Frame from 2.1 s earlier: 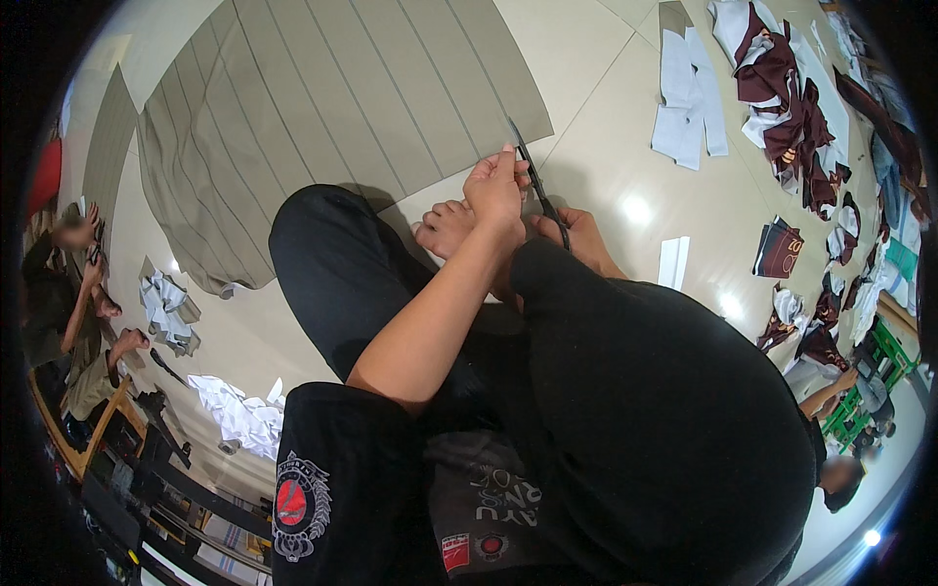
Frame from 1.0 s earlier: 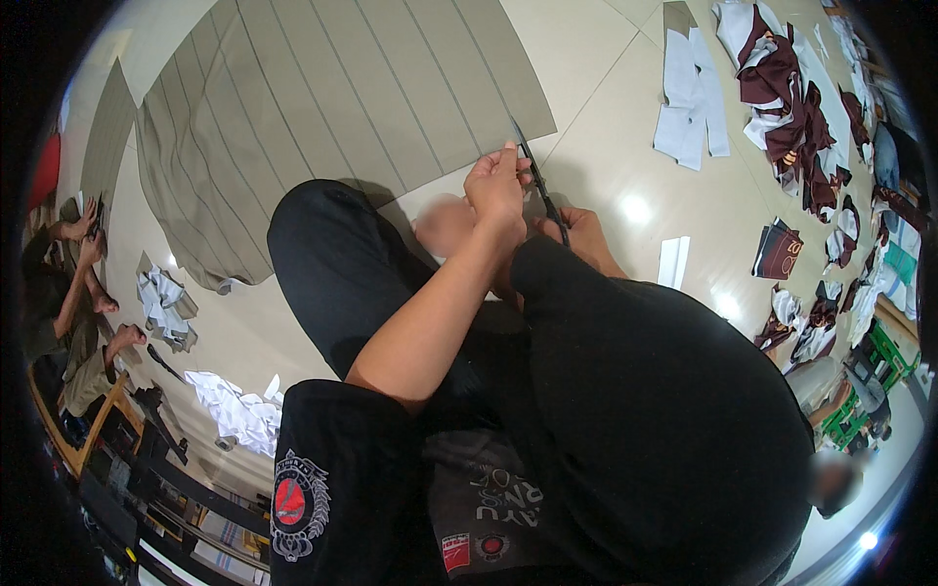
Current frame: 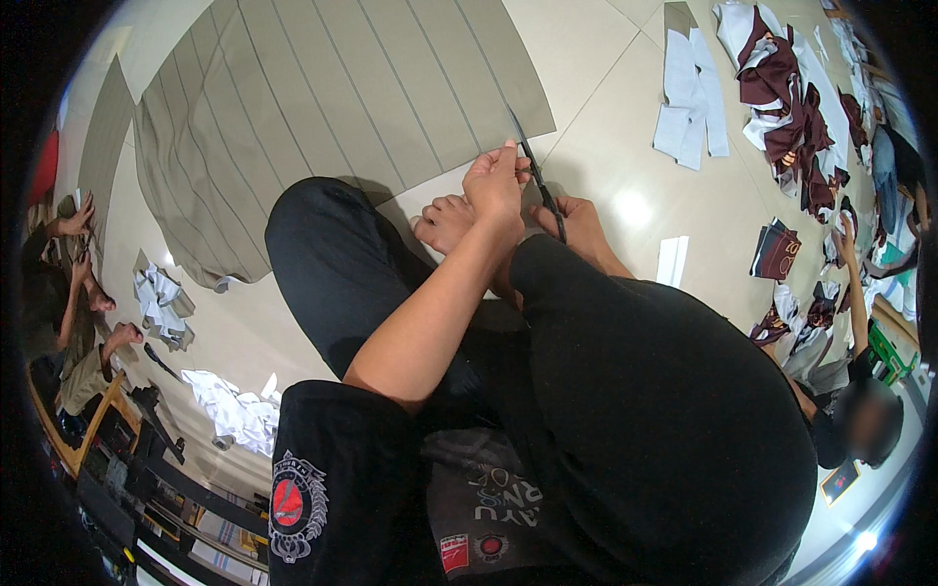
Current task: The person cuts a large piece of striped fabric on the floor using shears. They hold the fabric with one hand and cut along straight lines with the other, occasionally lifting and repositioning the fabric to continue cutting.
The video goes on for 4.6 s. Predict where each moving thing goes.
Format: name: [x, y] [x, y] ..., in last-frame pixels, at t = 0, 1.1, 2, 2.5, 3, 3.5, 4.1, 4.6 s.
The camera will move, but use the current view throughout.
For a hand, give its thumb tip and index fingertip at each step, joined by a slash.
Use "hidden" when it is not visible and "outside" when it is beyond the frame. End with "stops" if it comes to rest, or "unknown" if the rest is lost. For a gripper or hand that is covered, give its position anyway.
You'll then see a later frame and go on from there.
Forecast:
black shears: [536, 173] [531, 151] [531, 149] [532, 152] [529, 143] [525, 135] [523, 136] [516, 119]
right hand: [531, 209]/[542, 225] [528, 185]/[537, 203] [526, 184]/[536, 202] [528, 189]/[536, 204] [524, 173]/[531, 186] [521, 166]/[522, 178] [515, 166]/[529, 183] [513, 148]/[525, 166]

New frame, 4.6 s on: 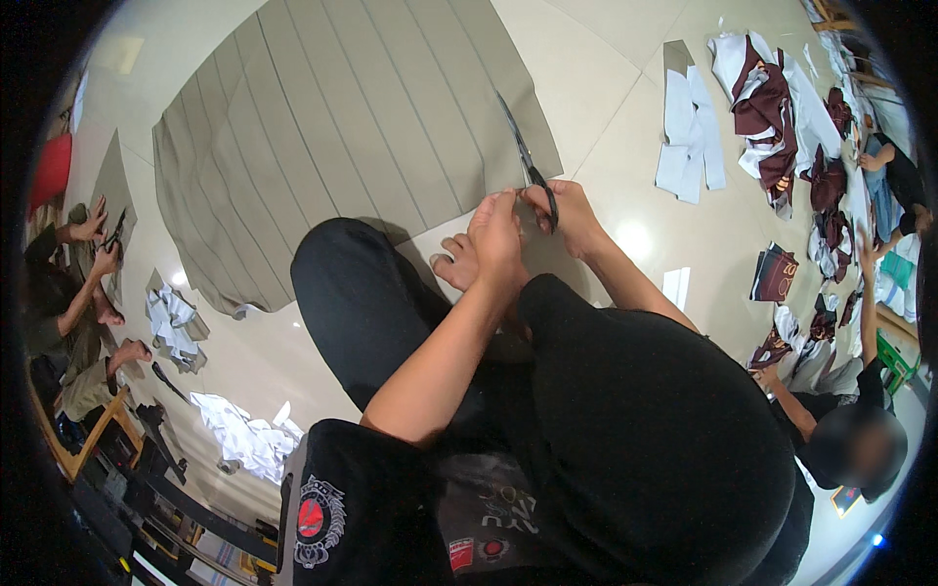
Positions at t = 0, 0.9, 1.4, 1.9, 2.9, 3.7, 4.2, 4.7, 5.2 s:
black shears: [528, 161] [526, 159] [528, 161] [523, 143] [525, 145] [518, 129] [518, 130] [513, 114] [511, 113]
left hand: [508, 188]/[515, 197] [508, 188]/[516, 193] [508, 189]/[518, 194] [505, 191]/[517, 196] [511, 190]/[523, 196] [502, 199]/[516, 202] [496, 201]/[513, 203] [496, 204]/[513, 204] [433, 236]/[506, 205]
right hand: [526, 190]/[536, 207] [523, 190]/[532, 207] [523, 193]/[533, 208] [525, 171]/[536, 189] [525, 173]/[533, 190] [515, 153]/[530, 170] [514, 154]/[524, 171] [510, 140]/[526, 157] [511, 140]/[527, 154]

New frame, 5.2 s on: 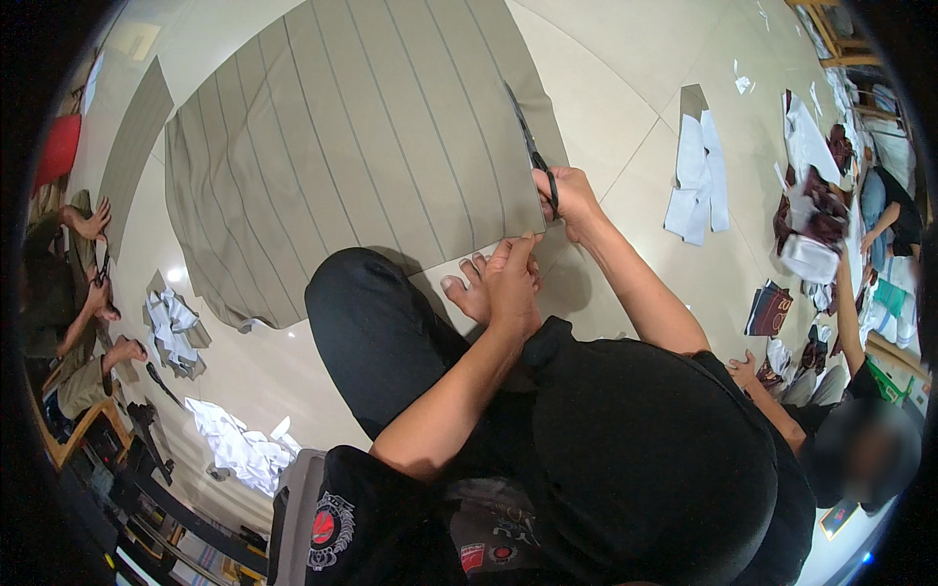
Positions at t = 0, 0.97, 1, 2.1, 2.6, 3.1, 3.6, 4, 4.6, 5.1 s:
black shears: [532, 149] [532, 151] [531, 150] [525, 136] [521, 126] [519, 114] [517, 114] [517, 112] [512, 98] [513, 100]
left hand: [448, 266]/[520, 239] [451, 268]/[522, 242] [452, 268]/[523, 242] [453, 266]/[524, 243] [470, 249]/[522, 246] [447, 269]/[523, 246] [452, 266]/[522, 245] [452, 268]/[528, 247] [443, 272]/[521, 246] [448, 266]/[521, 247]
right hand: [530, 176]/[544, 191] [526, 173]/[539, 190] [526, 173]/[539, 191] [518, 157]/[536, 171] [517, 151]/[532, 166] [515, 138]/[529, 152] [513, 138]/[529, 150] [512, 139]/[526, 149] [508, 124]/[521, 135] [507, 127]/[520, 135]

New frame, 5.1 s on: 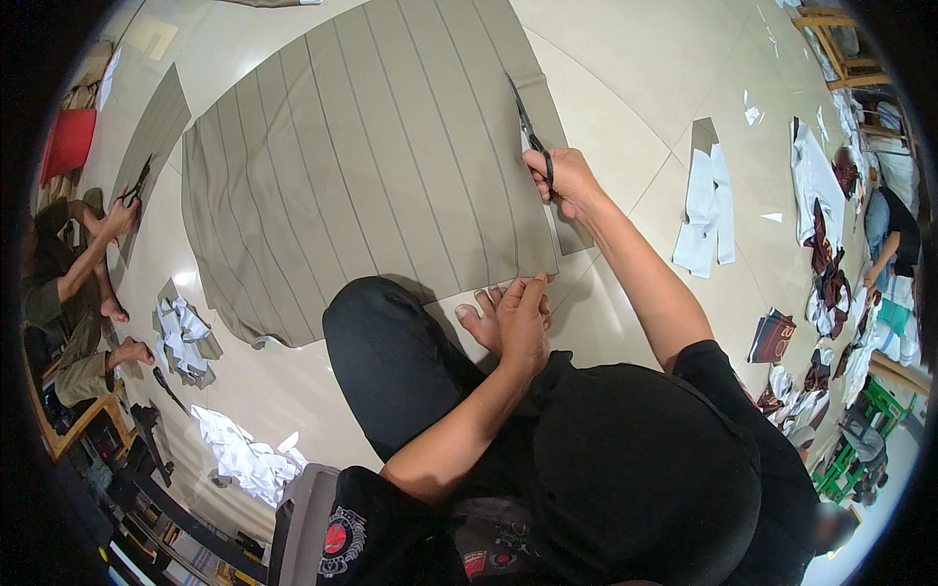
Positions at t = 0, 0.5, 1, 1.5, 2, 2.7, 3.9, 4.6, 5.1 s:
black shears: [531, 133] [525, 118] [526, 117] [522, 108] [518, 104] [516, 90] [510, 81] [508, 75] [505, 68]
left hand: [462, 295]/[533, 278] [463, 299]/[516, 280] [462, 301]/[511, 279] [496, 278]/[545, 283] [539, 278]/[548, 286] stops
right hand: [524, 160]/[536, 168] [519, 140]/[533, 153] [518, 141]/[533, 151] [513, 128]/[526, 140] [509, 126]/[523, 134] [504, 109]/[518, 122] [499, 99]/[514, 110] [498, 98]/[514, 105] [495, 87]/[509, 97]

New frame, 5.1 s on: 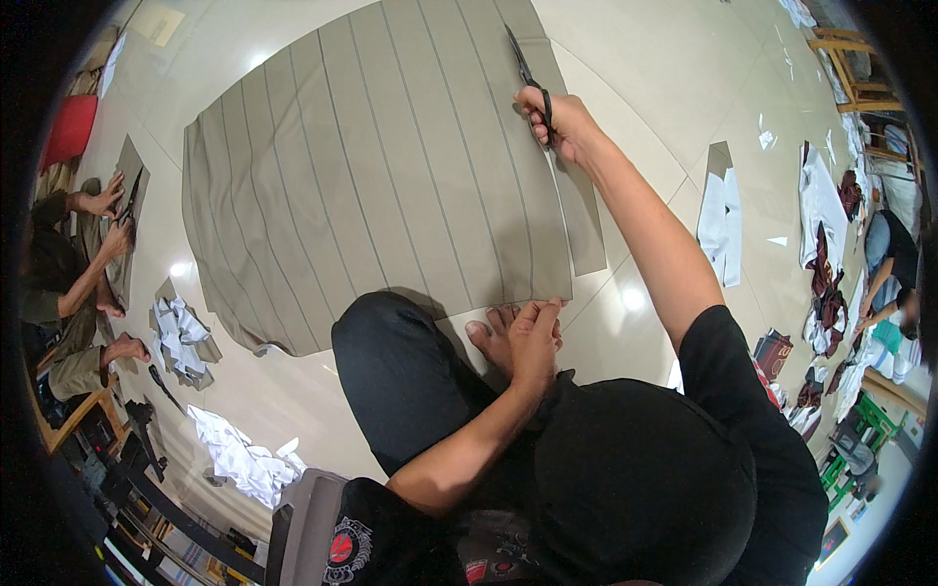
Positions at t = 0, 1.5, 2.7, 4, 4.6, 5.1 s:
black shears: [529, 79] [527, 70] [523, 57] [520, 50] stops
right hand: [518, 98]/[531, 109] [515, 90]/[528, 97] [513, 73]/[527, 83] [511, 67]/[524, 78] [506, 62]/[519, 70] [503, 65]/[517, 71]

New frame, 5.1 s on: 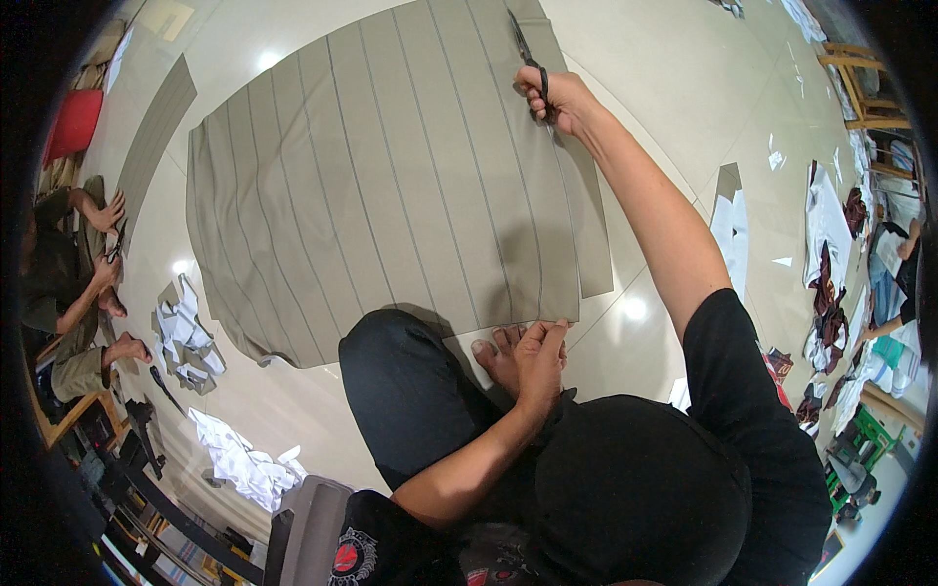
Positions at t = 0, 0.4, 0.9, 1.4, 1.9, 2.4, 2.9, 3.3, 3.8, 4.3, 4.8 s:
black shears: [529, 60] [529, 53] [527, 46] [527, 49] [522, 38] [520, 34] [520, 38] [520, 30] stops
left hand: [562, 320]/[568, 329] [560, 319]/[565, 332] [561, 321]/[567, 330] [563, 321]/[568, 327] [598, 329]/[611, 278] [592, 336]/[602, 282] stops
right hand: [514, 79]/[529, 85] [514, 70]/[529, 80] [511, 59]/[527, 67] [511, 64]/[526, 70] [508, 53]/[526, 63] [502, 49]/[518, 59] [503, 54]/[518, 61] [503, 45]/[517, 54] stops

